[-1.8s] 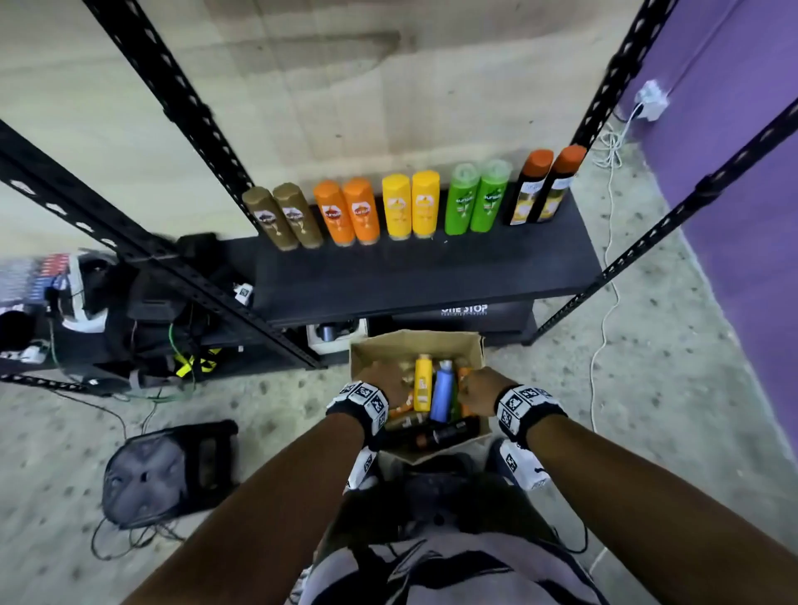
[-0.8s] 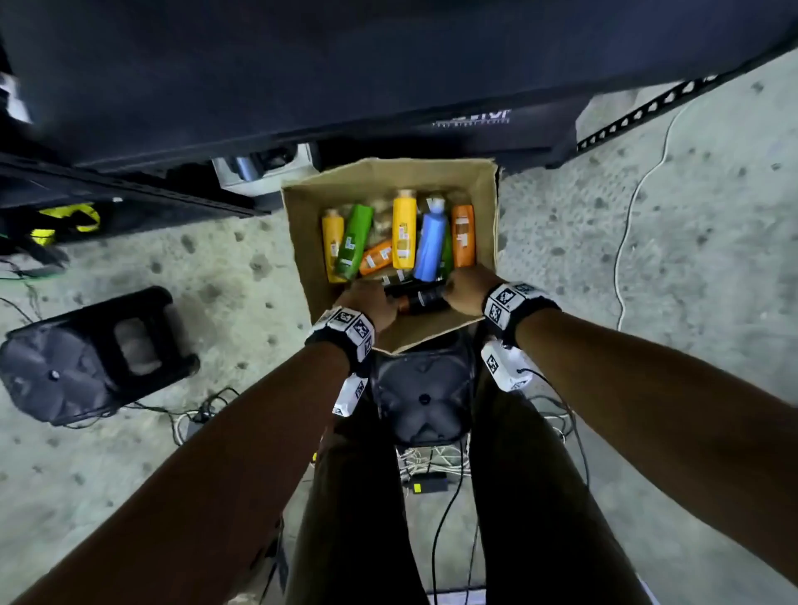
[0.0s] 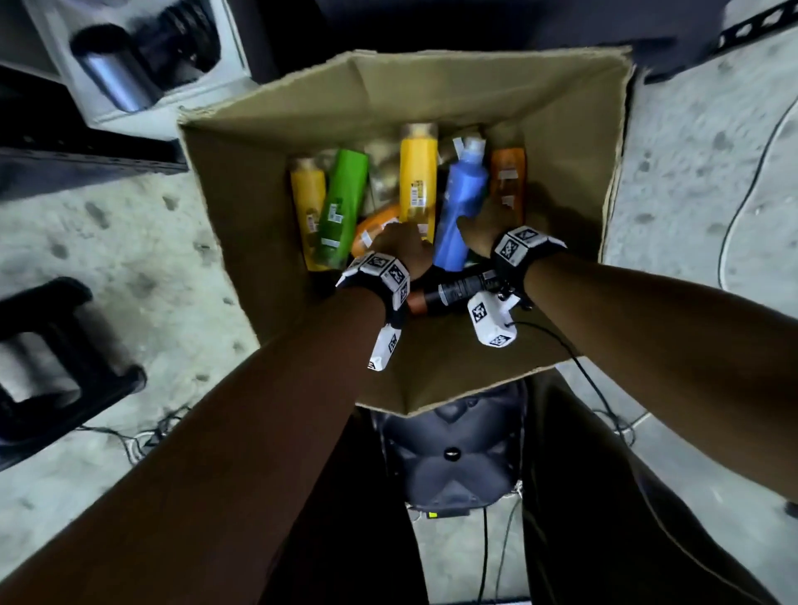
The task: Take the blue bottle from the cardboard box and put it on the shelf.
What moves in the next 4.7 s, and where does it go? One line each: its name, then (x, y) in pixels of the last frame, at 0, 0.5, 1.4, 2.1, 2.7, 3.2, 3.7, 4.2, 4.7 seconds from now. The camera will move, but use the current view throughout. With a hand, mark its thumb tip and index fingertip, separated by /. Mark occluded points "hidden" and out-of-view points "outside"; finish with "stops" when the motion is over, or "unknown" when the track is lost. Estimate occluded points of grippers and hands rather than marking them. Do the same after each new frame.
blue pump bottle: (460, 206) (448, 202) (437, 229) (455, 294) (546, 478) outside hidden hidden hidden
left hand: (426, 243)/(414, 239) (466, 223)/(438, 201) (435, 229)/(434, 217) (454, 273)/(447, 266) (561, 447)/(529, 410) unknown
right hand: (458, 216)/(476, 211) (480, 200)/(468, 201) (451, 198)/(439, 218) (477, 255)/(455, 274) (607, 423)/(540, 400) unknown

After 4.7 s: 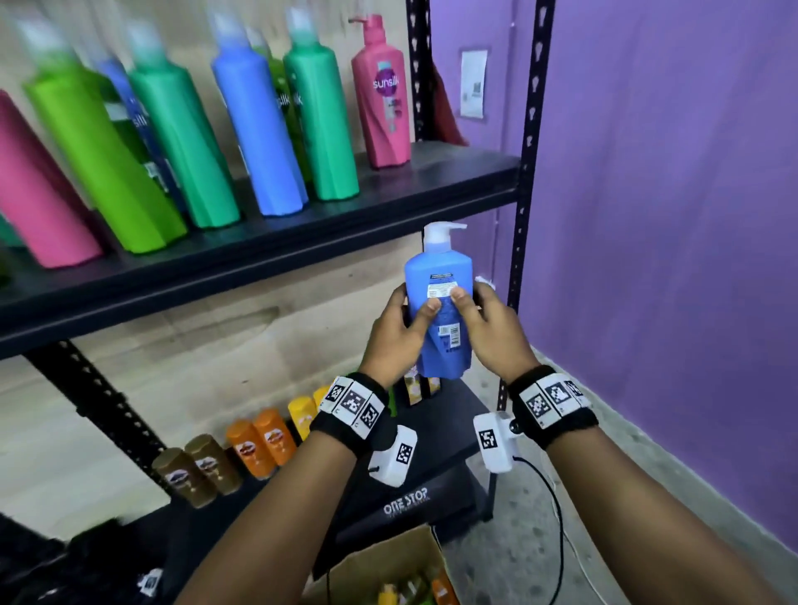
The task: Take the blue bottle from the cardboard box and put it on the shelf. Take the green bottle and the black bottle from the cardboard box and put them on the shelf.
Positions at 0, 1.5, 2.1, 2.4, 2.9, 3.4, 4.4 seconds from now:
blue pump bottle: (440, 309) (409, 107) (403, 105) (403, 106) (402, 99) (402, 99) hidden
left hand: (439, 299)/(428, 285) (402, 88)/(397, 85) (402, 88)/(387, 87) (397, 89)/(384, 88) (398, 145)/(396, 143) (395, 253)/(395, 265) (323, 559)/(310, 569)
right hand: (457, 290)/(455, 293) (422, 70)/(427, 82) (414, 68)/(419, 87) (415, 90)/(422, 91) (426, 161)/(425, 161) (411, 268)/(422, 275) (397, 523)/(409, 529)

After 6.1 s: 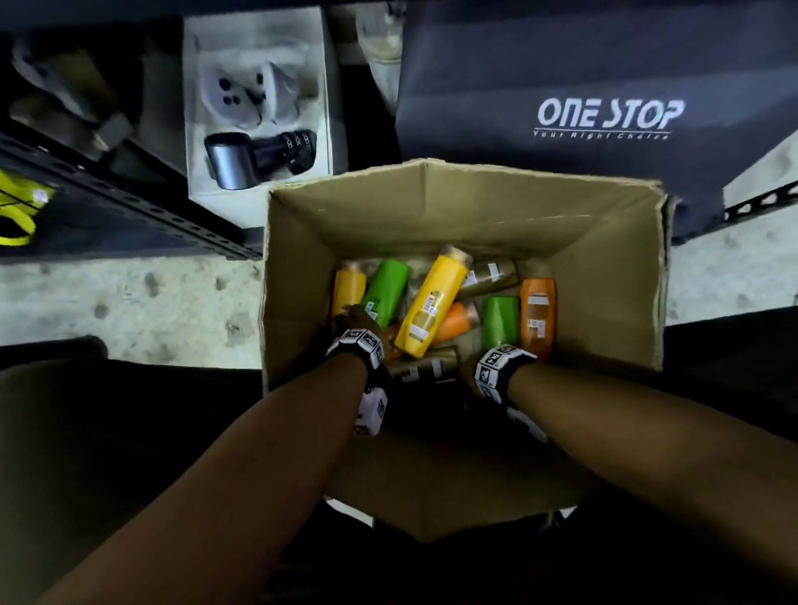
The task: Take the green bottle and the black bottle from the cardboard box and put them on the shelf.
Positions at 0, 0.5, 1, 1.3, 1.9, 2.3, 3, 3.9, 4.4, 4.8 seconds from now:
green shampoo bottle: (383, 296) (388, 314) (395, 337) (384, 334) (311, 232) hidden hidden hidden hidden hidden
black bottle with orange cap: hidden hidden (454, 398) (469, 386) (474, 299) hidden hidden hidden hidden hidden

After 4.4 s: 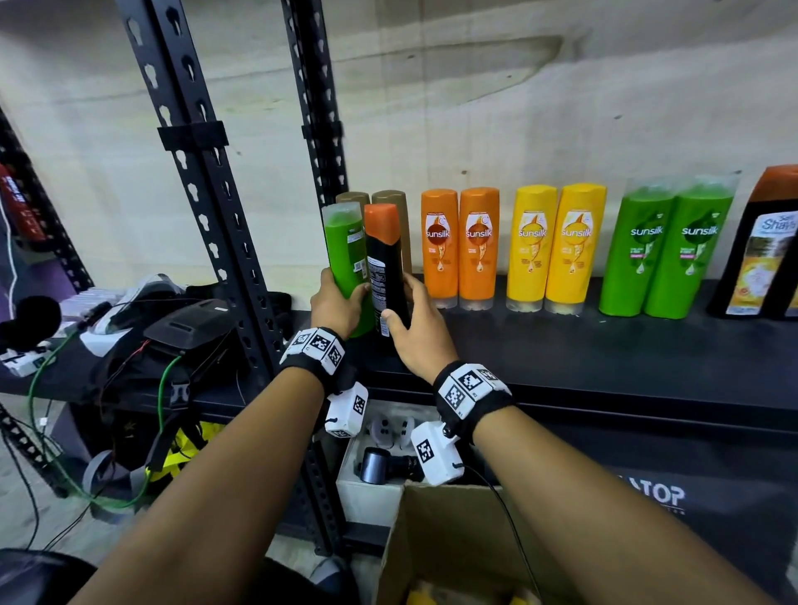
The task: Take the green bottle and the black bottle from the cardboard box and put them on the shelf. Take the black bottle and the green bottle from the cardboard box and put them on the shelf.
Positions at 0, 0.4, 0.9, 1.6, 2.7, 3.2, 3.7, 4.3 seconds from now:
black bottle with orange cap: (385, 274) (387, 277) (404, 295) stops
left hand: (364, 282)/(341, 275) (362, 324)/(342, 309) (405, 352)/(404, 350) (495, 579)/(477, 571) unknown
right hand: (389, 311)/(404, 274) (402, 338)/(407, 311) (461, 389)/(451, 387) (549, 580)/(562, 602) unknown

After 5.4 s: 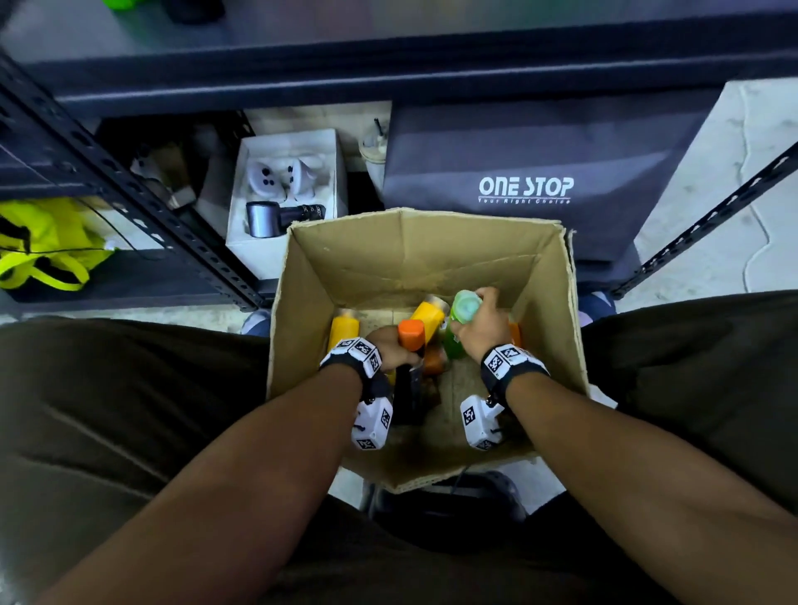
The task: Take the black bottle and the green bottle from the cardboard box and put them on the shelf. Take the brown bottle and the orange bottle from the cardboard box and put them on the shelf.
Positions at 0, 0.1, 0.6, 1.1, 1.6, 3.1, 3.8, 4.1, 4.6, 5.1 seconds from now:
black bottle with orange cap: (409, 372) (407, 357) (380, 278) (329, 180) outside outside outside outside outside outside
green shampoo bottle: (460, 326) (459, 316) (427, 262) (394, 159) outside outside outside outside outside outside
left hand: (419, 363)/(412, 355) (417, 347)/(409, 342) (389, 262)/(369, 253) (342, 145)/(312, 123) outside outside outside outside outside (343, 196)/(340, 208)
right hand: (451, 326)/(475, 300) (449, 315)/(474, 290) (412, 248)/(439, 225) (376, 119)/(412, 90) outside outside outside outside outside (393, 164)/(394, 178)

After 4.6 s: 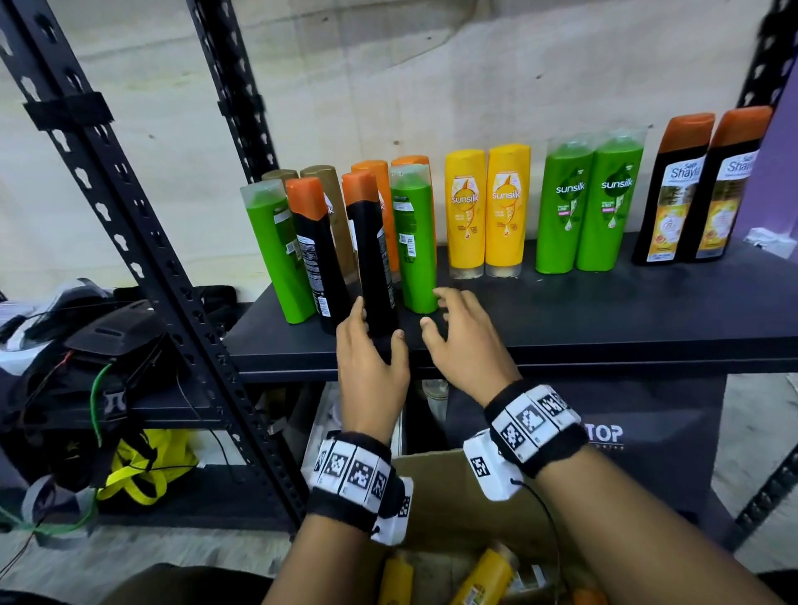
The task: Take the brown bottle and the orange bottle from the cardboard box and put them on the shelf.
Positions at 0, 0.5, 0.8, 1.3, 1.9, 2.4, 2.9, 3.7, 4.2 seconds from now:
golden-brown bottle: (529, 579) (529, 579) (529, 579) (529, 579) (529, 579) (529, 579) (529, 579) (527, 581) (514, 555)
orange bottle: outside outside outside outside outside (545, 525) (542, 548) (558, 560) (547, 522)
yellow bottle: (485, 580) (485, 580) (485, 580) (485, 580) (498, 535) (488, 539) (454, 553) (439, 575) (439, 575)
left hand: (398, 331)/(363, 299) (420, 443)/(416, 452) (424, 514)/(411, 522) (434, 573)/(411, 568) (475, 598)/(449, 586) outside/(455, 583) outside/(420, 579) (519, 603)/(504, 565) (509, 583)/(492, 562)
right hand: (427, 321)/(433, 296) (463, 424)/(463, 433) (485, 500)/(494, 520) outside/(541, 588) outside outside outside outside outside

